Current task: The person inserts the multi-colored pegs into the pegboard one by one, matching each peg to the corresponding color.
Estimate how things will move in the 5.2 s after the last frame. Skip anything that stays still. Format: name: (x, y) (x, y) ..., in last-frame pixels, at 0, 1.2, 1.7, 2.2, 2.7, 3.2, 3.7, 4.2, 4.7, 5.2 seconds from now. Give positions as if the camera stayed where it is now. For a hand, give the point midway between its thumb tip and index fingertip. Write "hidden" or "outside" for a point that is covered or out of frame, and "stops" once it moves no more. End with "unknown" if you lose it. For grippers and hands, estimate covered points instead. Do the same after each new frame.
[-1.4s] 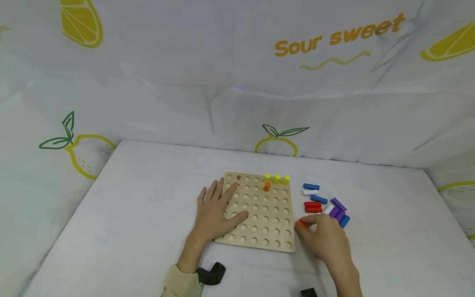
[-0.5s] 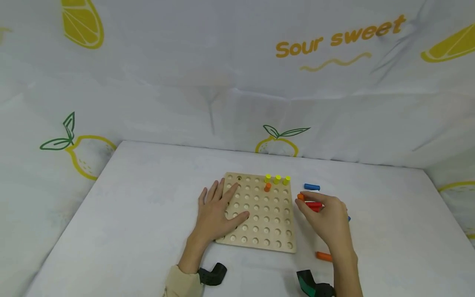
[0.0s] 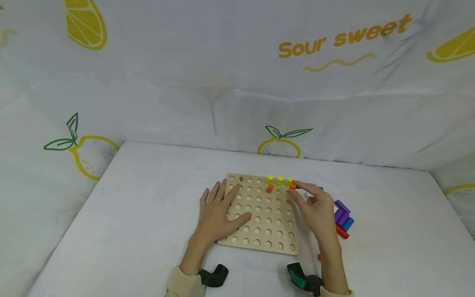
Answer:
orange peg: (292, 186) (280, 188) stops
orange peg: (320, 257) (320, 257) (320, 257) (320, 257) (320, 257) (320, 257) (320, 257) (320, 257) (323, 255) (319, 240)
right hand: (296, 188) (285, 189) (285, 188) (285, 189) (286, 189) (292, 197) (303, 237) (322, 257) (328, 262) (322, 246)

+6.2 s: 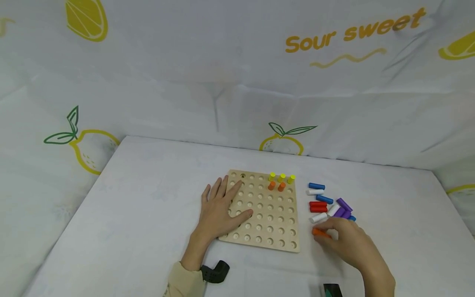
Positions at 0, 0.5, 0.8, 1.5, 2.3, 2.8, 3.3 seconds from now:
orange peg: (321, 233) (317, 218) (309, 201) (297, 188) (292, 187) stops
right hand: (320, 237) (320, 222) (313, 204) (301, 190) (298, 187) stops

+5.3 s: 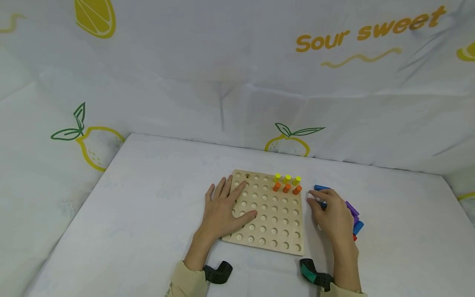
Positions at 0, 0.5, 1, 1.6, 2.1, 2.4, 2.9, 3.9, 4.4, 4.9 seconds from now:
white peg: (311, 196) (313, 192) (313, 189) (296, 190) (283, 192) (281, 193) (279, 194) stops
right hand: (316, 197) (318, 192) (317, 190) (299, 192) (286, 193) (284, 194) (282, 195) (279, 197) (283, 196) (293, 198)

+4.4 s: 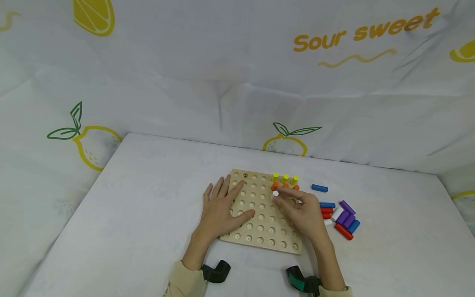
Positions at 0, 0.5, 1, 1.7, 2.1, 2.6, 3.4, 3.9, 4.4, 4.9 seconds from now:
white peg: (328, 222) hidden hidden (324, 224) (323, 225) (322, 223) (318, 218) (313, 207) (308, 200) (294, 194)
red peg: (326, 216) (326, 216) (326, 216) (326, 216) (318, 213) stops
right hand: (281, 195) (291, 197) (315, 222) (323, 230) (323, 229) (321, 230) (319, 223) (317, 212) (312, 204) (299, 197)

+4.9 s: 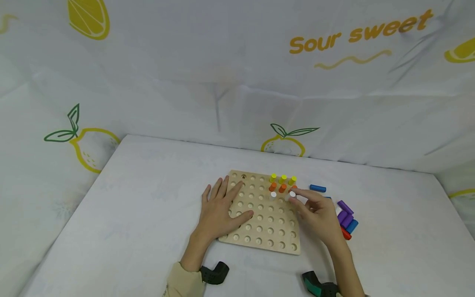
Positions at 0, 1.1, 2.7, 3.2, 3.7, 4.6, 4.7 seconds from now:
white peg: (338, 211) (338, 211) (338, 211) (334, 215) (334, 215) (327, 211) (327, 211)
right hand: (297, 197) (288, 199) (337, 205) (343, 209) (342, 210) (332, 215) (332, 215)

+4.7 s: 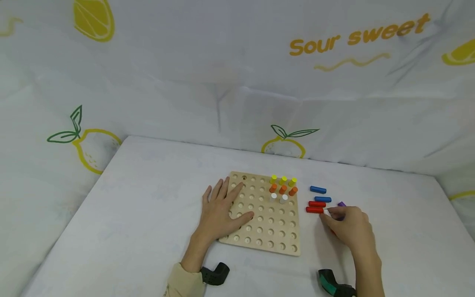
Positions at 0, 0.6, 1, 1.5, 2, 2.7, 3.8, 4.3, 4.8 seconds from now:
white peg: (327, 212) (320, 201) (309, 197) (302, 197) (296, 199) stops
right hand: (332, 216) (325, 204) (312, 200) (305, 200) (301, 201) (297, 202) (304, 203) (312, 209) (314, 214)

